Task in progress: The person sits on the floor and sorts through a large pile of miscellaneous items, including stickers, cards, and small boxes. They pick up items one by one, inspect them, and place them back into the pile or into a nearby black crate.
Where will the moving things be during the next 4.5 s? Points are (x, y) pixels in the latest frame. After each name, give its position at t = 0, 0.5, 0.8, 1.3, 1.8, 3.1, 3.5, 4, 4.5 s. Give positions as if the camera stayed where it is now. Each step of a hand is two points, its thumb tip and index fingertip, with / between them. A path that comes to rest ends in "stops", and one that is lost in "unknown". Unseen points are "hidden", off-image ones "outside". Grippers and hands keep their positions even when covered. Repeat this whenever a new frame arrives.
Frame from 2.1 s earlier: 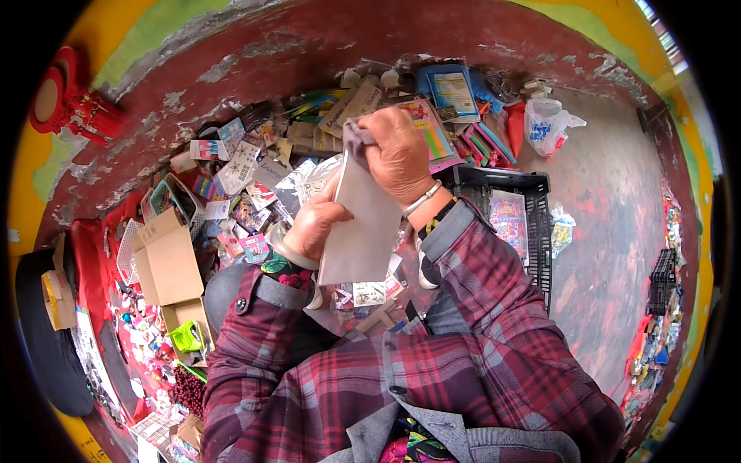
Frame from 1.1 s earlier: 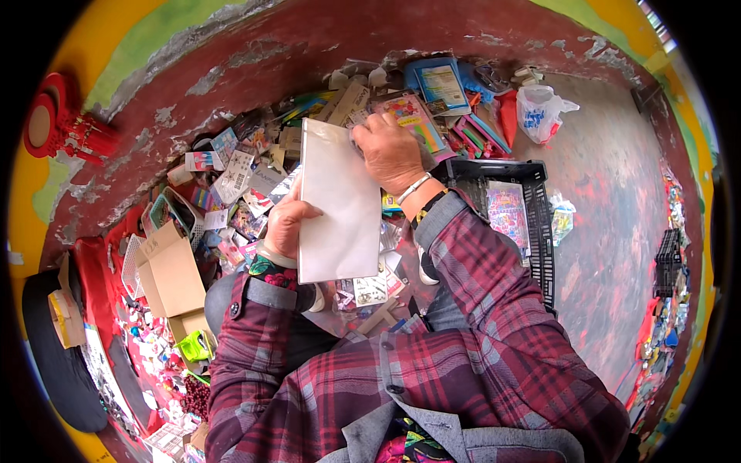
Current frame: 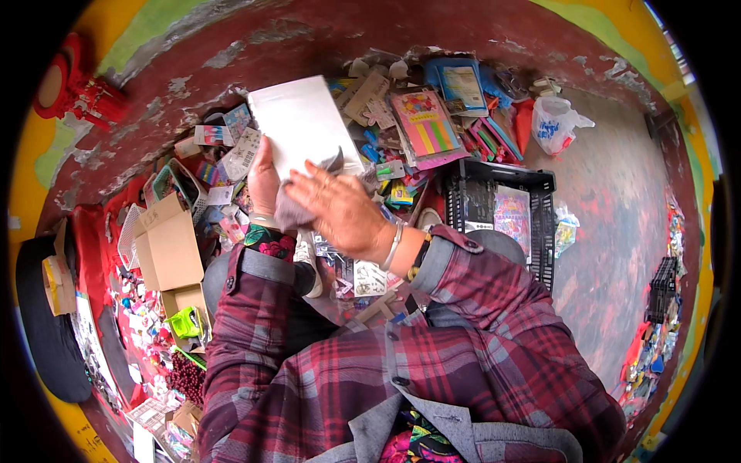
cartoon sticker pack with white back: (306, 133) (278, 153) (303, 114) (284, 128) (273, 131) (381, 204) (368, 188) (314, 141) (272, 134)
gray-purple wiping cloth: (301, 199) (330, 205) (363, 183) (375, 201) (388, 227) (390, 126) (397, 120) (322, 198) (396, 210)
left hand: (264, 138)/(297, 125) (237, 140)/(259, 122) (234, 132)/(262, 115) (226, 133)/(255, 108) (249, 136)/(264, 112) (362, 219)/(388, 189) (334, 150)/(368, 147) (259, 131)/(304, 112) (192, 145)/(219, 107)
right hand: (313, 219)/(293, 189) (330, 208)/(320, 175) (355, 158)/(350, 150) (366, 152)/(350, 162) (360, 208)/(353, 216) (408, 104)/(398, 91) (409, 104)/(404, 87) (343, 194)/(320, 194) (366, 186)/(350, 171)

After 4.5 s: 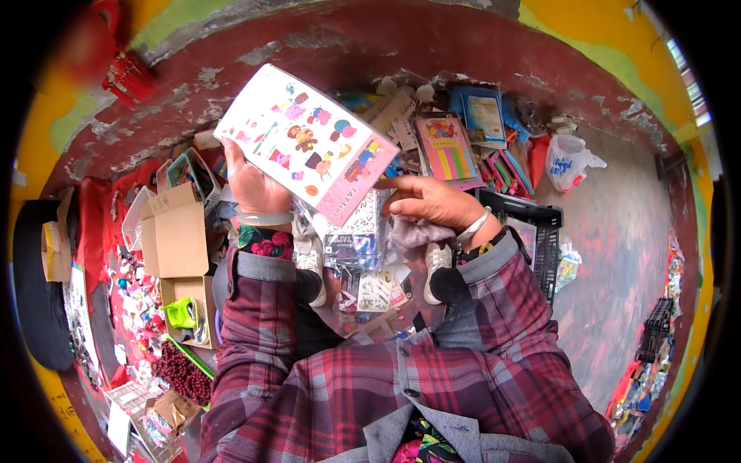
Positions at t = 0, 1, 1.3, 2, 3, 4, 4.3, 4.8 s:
cartoon sticker pack with white back: (304, 141) (314, 141) (301, 139) (394, 209) (392, 217) (384, 239) stops
gray-purple wiping cloth: (417, 231) (397, 212) (384, 223) (459, 209) (451, 208) (411, 152) (374, 174) (408, 156)
left hand: (223, 140)/(255, 106) (275, 133)/(304, 113) (289, 157)/(299, 144) (373, 191)/(388, 185) (360, 162)/(363, 134) (382, 176)/(390, 177) (390, 192)/(397, 185) (402, 204)/(393, 205)
right hand: (392, 206)/(376, 189) (401, 191)/(379, 170) (396, 208)/(375, 181) (439, 165)/(428, 166) (433, 164)/(423, 169) (423, 153)/(418, 144) (393, 174)/(388, 163) (420, 148)/(423, 144)

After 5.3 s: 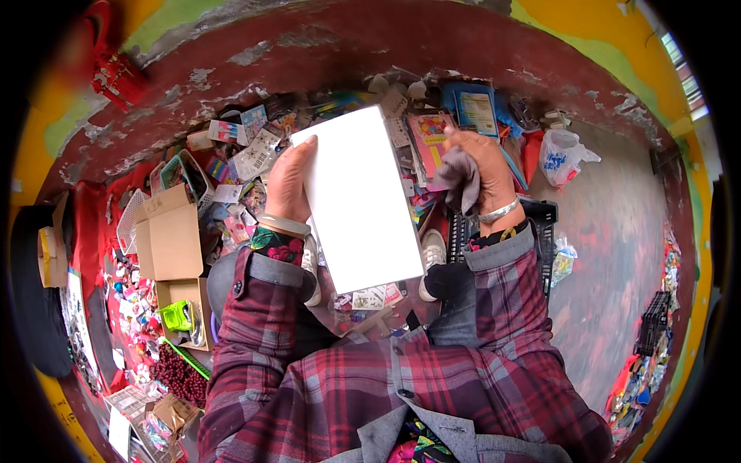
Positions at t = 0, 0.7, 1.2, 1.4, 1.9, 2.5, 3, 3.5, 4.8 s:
cartoon sticker pack with white back: (359, 199) (327, 149) (338, 144) (311, 133) (317, 128) (571, 174) (527, 261) (481, 236) (482, 232)
gray-purple wiping cloth: (459, 175) (418, 221) (396, 211) (396, 203) (402, 223) (567, 245) (510, 306) (475, 271) (387, 297)
left hand: (311, 139)/(325, 138) (245, 137)/(261, 124) (271, 131)/(301, 113) (276, 140)/(279, 119) (280, 134)/(281, 113) (286, 132)/(310, 121) (306, 153)/(323, 148) (314, 163)/(327, 161) (340, 212)/(343, 214)
right hand: (457, 130)/(447, 142) (393, 174)/(385, 183) (397, 181)/(373, 160) (398, 176)/(391, 147) (388, 171)/(371, 162) (591, 224)/(592, 215) (531, 296)/(531, 291) (482, 268)/(479, 266) (366, 268)/(361, 268)

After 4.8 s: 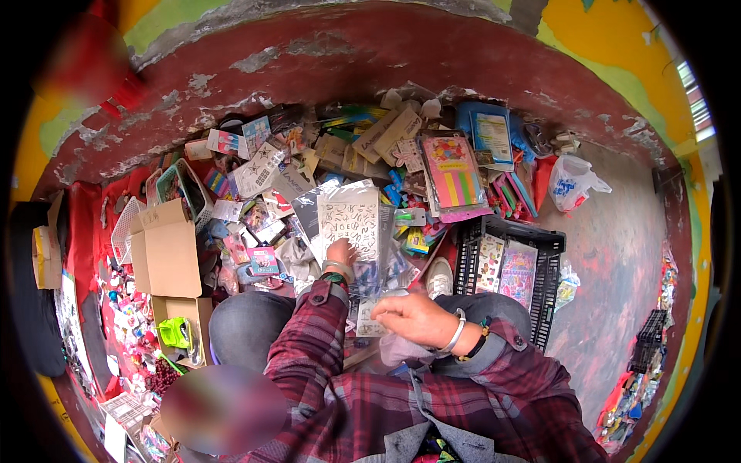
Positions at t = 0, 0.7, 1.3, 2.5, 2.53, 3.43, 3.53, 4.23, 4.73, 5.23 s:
gray-purple wiping cloth: (402, 348) (401, 360) hidden (435, 309) (436, 295) (452, 275) (447, 275) (447, 275) (442, 262) (443, 271)
green and yellow stationery box: (353, 116) (353, 116) (353, 116) (370, 147) (376, 147) (467, 225) (456, 230) (435, 233) (465, 226) (454, 236)
left hand: (346, 237)/(348, 238) (340, 215)/(346, 217) (359, 136)/(357, 127) (343, 182)/(356, 173) (347, 188)/(362, 178) (387, 279)/(407, 258) (382, 264)/(400, 230) (398, 277)/(413, 276) (390, 236)/(388, 241) (379, 237)/(378, 240)
right hand: (381, 319)/(374, 317) (378, 332)/(375, 327) (406, 312)/(414, 309) (424, 273)/(416, 267) (432, 259)/(424, 252) (461, 249)/(466, 223) (453, 252)/(460, 226) (453, 247)/(457, 224) stops

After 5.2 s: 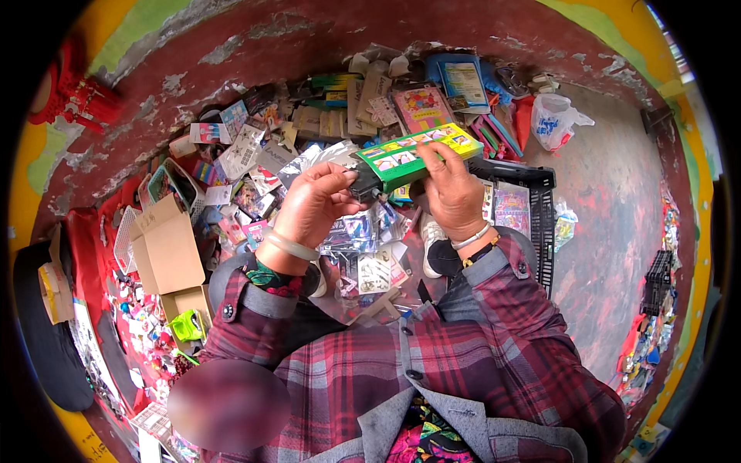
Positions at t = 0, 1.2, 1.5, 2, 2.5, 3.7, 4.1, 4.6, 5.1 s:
gray-purple wiping cloth: (419, 199) (417, 212) (416, 210) (419, 209) (420, 218) (420, 249) (415, 263) (389, 215) (384, 182)
green and yellow stationery box: (417, 156) (412, 166) (408, 170) (406, 170) (384, 173) (381, 215) (345, 174) (352, 64) (347, 68)
left hand: (349, 171)/(349, 175) (350, 174)/(352, 179) (344, 163)/(344, 163) (341, 170)/(357, 162) (358, 191)/(356, 159) (365, 197)/(366, 186) (329, 148)/(326, 145) (311, 64)/(314, 68) (307, 99)/(298, 95)
right hand: (430, 175)/(420, 148) (422, 188)/(414, 163) (421, 187)/(416, 161) (424, 187)/(418, 162) (415, 195)/(408, 177) (404, 224)/(390, 211) (394, 236)/(388, 212) (398, 224)/(388, 204) (391, 200)/(383, 184)

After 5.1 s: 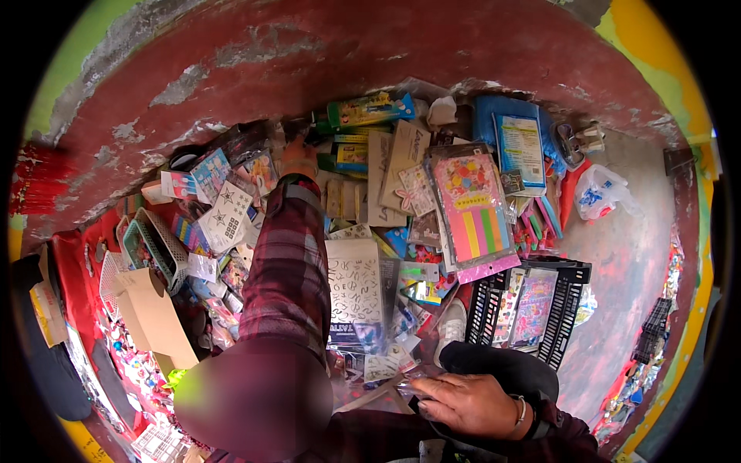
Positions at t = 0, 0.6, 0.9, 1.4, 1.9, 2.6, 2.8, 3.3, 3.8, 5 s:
gray-purple wiping cloth: (419, 377) (452, 425) (482, 434) (468, 430) (471, 391) (469, 415) (466, 410) (459, 428) (476, 385) (472, 426)
black fabric item with gold label: (289, 131) (315, 175) (460, 392) (457, 406) (474, 370) (478, 369) (479, 367) (440, 377) (413, 396) (422, 407)
clear plastic wrapper: (286, 131) (312, 170) (465, 384) (452, 399) (457, 371) (476, 368) (479, 364) (443, 373) (483, 337) (438, 435)
left hand: (310, 142)/(298, 135) (271, 170)/(279, 170) (394, 401)/(428, 384) (376, 408)/(381, 399) (414, 421)/(418, 370) (414, 388)/(412, 365) (411, 395)/(420, 368) (406, 372)/(404, 351) (390, 404)/(394, 383) (409, 424)/(420, 386)
right hand: (426, 408)/(418, 382) (451, 403)/(446, 382) (529, 414)/(486, 372) (495, 408)/(484, 390) (512, 355)/(481, 346) (514, 382)/(490, 372) (509, 381)/(492, 363) (484, 407)/(471, 380) (515, 356)/(499, 337) (464, 397)/(461, 394)

